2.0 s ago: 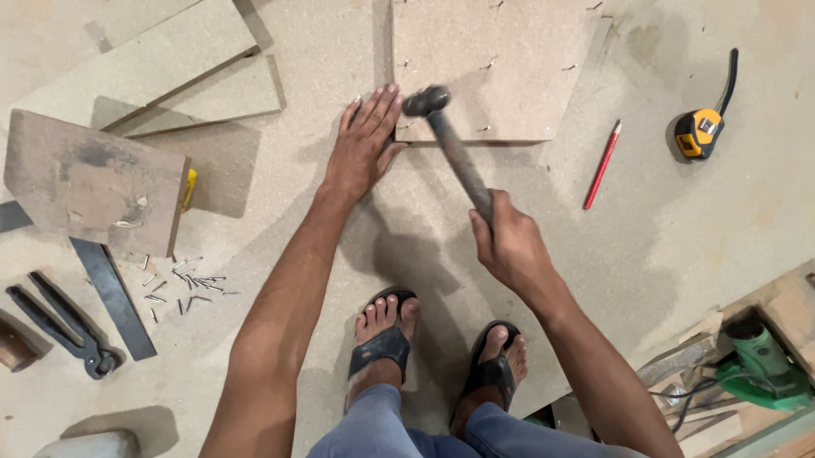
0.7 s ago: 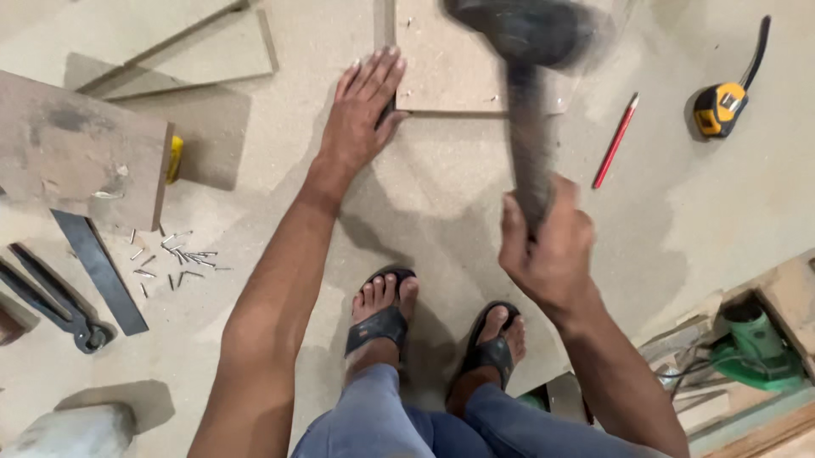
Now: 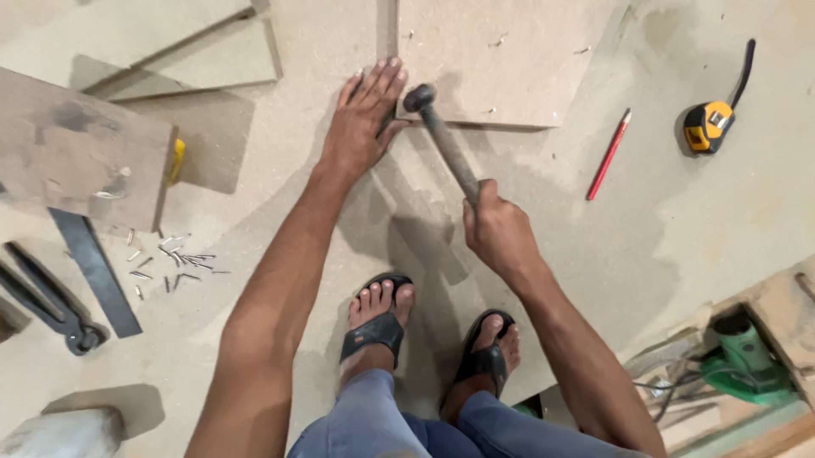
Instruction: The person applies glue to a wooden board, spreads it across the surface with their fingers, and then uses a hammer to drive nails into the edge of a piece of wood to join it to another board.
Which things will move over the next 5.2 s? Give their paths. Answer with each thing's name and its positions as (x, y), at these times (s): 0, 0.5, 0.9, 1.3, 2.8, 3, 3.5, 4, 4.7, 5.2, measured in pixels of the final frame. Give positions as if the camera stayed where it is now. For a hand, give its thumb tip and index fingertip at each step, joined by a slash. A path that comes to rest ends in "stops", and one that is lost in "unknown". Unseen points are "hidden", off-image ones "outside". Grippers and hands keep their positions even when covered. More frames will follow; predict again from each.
ball-peen hammer: (455, 159) (451, 162) (454, 165) (528, 223) (517, 191) (529, 194) (512, 261) (512, 261) (495, 248) (553, 208)
square double-layer wooden board with nails: (497, 42) (497, 42) (497, 42) (497, 42) (500, 70) (497, 55) (505, 34) (522, 62) (527, 38) (536, 29)
left hand: (402, 126)/(404, 73) (405, 132)/(398, 61) (404, 135)/(390, 61) (402, 131)/(390, 57) (445, 123)/(419, 74) (445, 116)/(422, 73) (426, 118)/(401, 96) (411, 120)/(410, 115) outside outside
right hand: (470, 198)/(486, 183) (471, 199)/(483, 186) (465, 206)/(479, 185) (475, 215)/(481, 222) (516, 216)/(542, 192) (533, 219)/(553, 197) (545, 208)/(571, 180) (608, 138)/(680, 87) (483, 265)/(517, 222) (545, 218)/(573, 160)

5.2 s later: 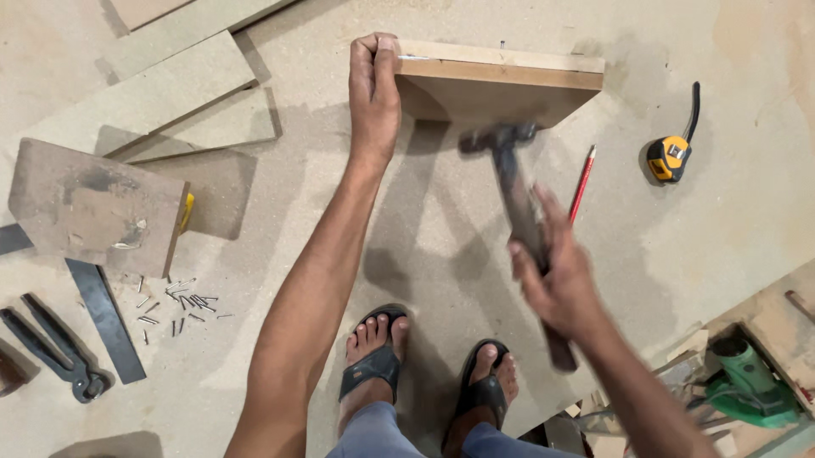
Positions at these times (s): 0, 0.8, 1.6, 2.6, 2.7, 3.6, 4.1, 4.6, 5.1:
ball-peen hammer: (528, 235) (545, 136) (517, 153) (488, 314) (488, 314) (488, 314) (488, 314) (545, 307) (572, 235)
square double-layer wooden board with nails: (497, 83) (489, 87) (484, 103) (482, 134) (473, 132) (476, 129) (454, 119) (422, 100) (421, 99)
left hand: (387, 49)/(397, 59) (418, 69)/(400, 59) (403, 83)/(395, 73) (408, 181)/(408, 148) (404, 181)/(402, 142) (496, 218)/(519, 162) (467, 212)/(494, 161) (462, 192)/(461, 140) (512, 174)/(499, 116)
right hand: (519, 245)/(539, 191) (541, 160)/(567, 93) (518, 205)/(544, 145) (583, 203)/(575, 187) (583, 216)/(584, 201) (557, 144)/(601, 127) (516, 249)/(539, 219) (543, 294)/(543, 288) (563, 262)/(575, 254)

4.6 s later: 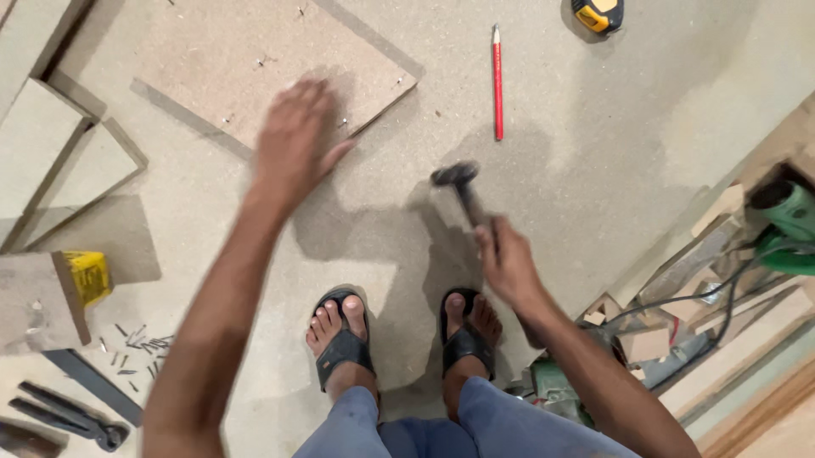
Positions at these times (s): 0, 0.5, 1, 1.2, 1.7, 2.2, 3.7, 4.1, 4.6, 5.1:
ball-peen hammer: (486, 239) (475, 153) (500, 138) (493, 143) (536, 136) (496, 154) (451, 127) (451, 128) (466, 124) (512, 140)
square double-layer wooden board with nails: (265, 61) (249, 62) stops
left hand: (352, 147)/(326, 88) (407, 102)/(358, 42) (414, 94)/(386, 45) (409, 99)/(387, 48) (411, 100)/(388, 49) (411, 102)/(387, 52) (370, 147)/(360, 105) (366, 149)/(360, 103) (381, 146)/(363, 100) (410, 91)/(366, 50)
right hand: (476, 226)/(480, 219) (472, 189)/(485, 174) (490, 179)/(503, 160) (487, 185)/(497, 174) (492, 185)/(505, 169) (485, 183)/(490, 180) (457, 176)/(470, 161) (452, 171)/(471, 146) (459, 182)/(472, 175) (488, 181)/(496, 183)

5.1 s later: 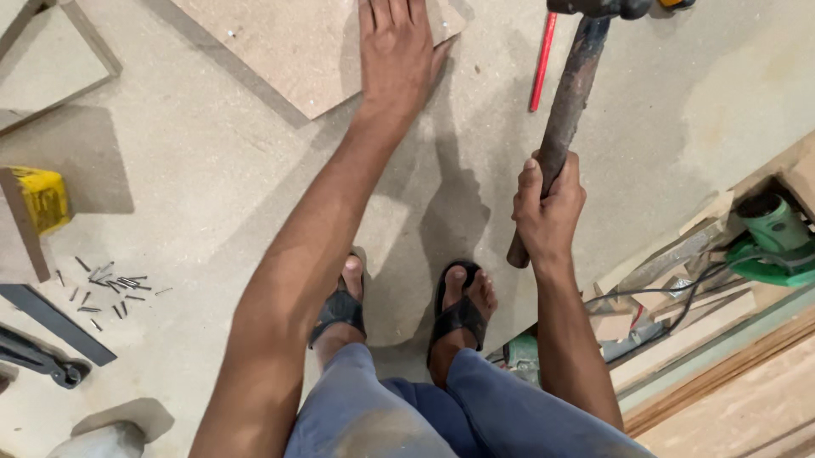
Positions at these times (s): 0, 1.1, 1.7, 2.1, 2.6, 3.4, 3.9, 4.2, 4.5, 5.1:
ball-peen hammer: (563, 121) (512, 133) (524, 141) (674, 86) (797, 182) (688, 113) (579, 109) (517, 56) outside outside
square double-layer wooden board with nails: (306, 19) (300, 29) (328, 2) outside stops
left hand: (448, 41)/outside (380, 139)/(365, 65) (182, 50)/(242, 6) (397, 83)/(403, 34) (390, 91)/(402, 38) (394, 81)/(404, 29) (395, 86)/(407, 37) (374, 96)/(392, 47) (336, 105)/(272, 16) (328, 107)/(283, 40)
right hand: (529, 162)/(535, 165) (492, 179)/(500, 163) (507, 175)/(513, 163) (573, 159)/(593, 145) (595, 156)/(610, 138) (549, 145)/(558, 133) (520, 136)/(523, 138) (521, 104)/(536, 106) outside (531, 48)/(546, 41)

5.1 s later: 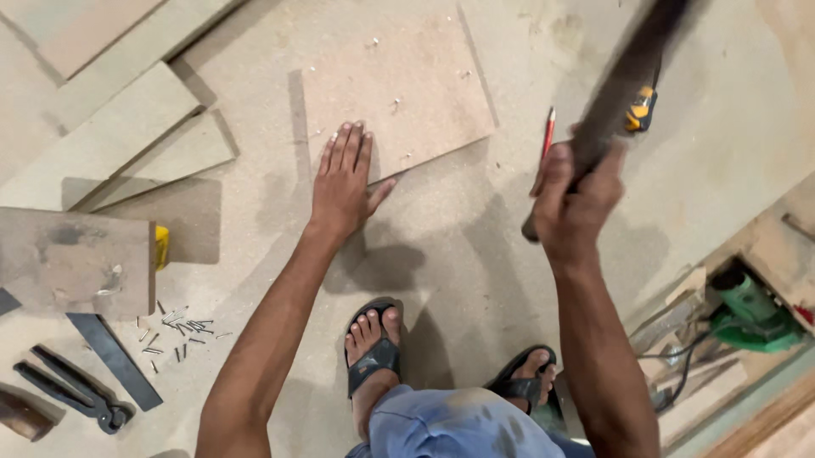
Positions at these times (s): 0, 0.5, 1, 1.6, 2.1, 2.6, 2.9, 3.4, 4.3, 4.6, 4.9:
ball-peen hammer: (614, 102) (662, 143) (580, 132) (504, 99) (492, 103) (470, 148) (371, 140) (474, 158) (453, 180) (362, 157) (406, 170)
left hand: (391, 182)/(365, 135) (382, 166)/(372, 132) (383, 162)/(375, 127) (376, 161)/(368, 127) (378, 163)/(371, 130) (341, 229)/(328, 193) (341, 226)/(329, 193) (343, 225)/(328, 190) (346, 219)/(329, 187) (340, 228)/(324, 193) (344, 162)/(319, 132)
right hand: (557, 153)/(565, 149) (559, 171)/(565, 165) (526, 158)/(551, 146) (498, 136)/(511, 134) (481, 153)/(494, 149) (427, 219)/(434, 203) (395, 203)/(405, 187) (411, 217)/(420, 207) (399, 222)/(405, 211) (376, 203)/(387, 191) (402, 209)/(411, 204)

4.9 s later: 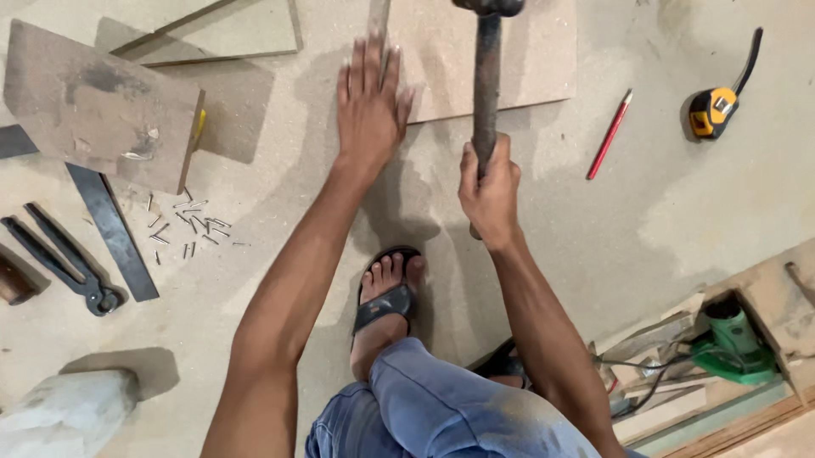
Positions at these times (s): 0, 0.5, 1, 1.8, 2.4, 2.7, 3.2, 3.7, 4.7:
ball-peen hammer: (485, 104) (716, 150) (709, 177) (519, 154) (567, 154) (530, 153) (551, 111) (528, 5) (657, 16)
left hand: (408, 85)/(392, 43) (428, 107)/(415, 63) (433, 148)/(438, 103) (431, 144)/(437, 102) (433, 142)/(439, 100) (438, 148)/(441, 102) (458, 76)/(453, 32) (459, 48)/outside (455, 60)/(453, 11)
right hand: (468, 147)/(478, 144) (621, 185)/(621, 174) (629, 219)/(636, 207) (510, 194)/(525, 182) (543, 191)/(556, 186) (520, 190)/(529, 187) (538, 144)/(547, 144) (531, 60)/(550, 58) (572, 61)/(572, 63)

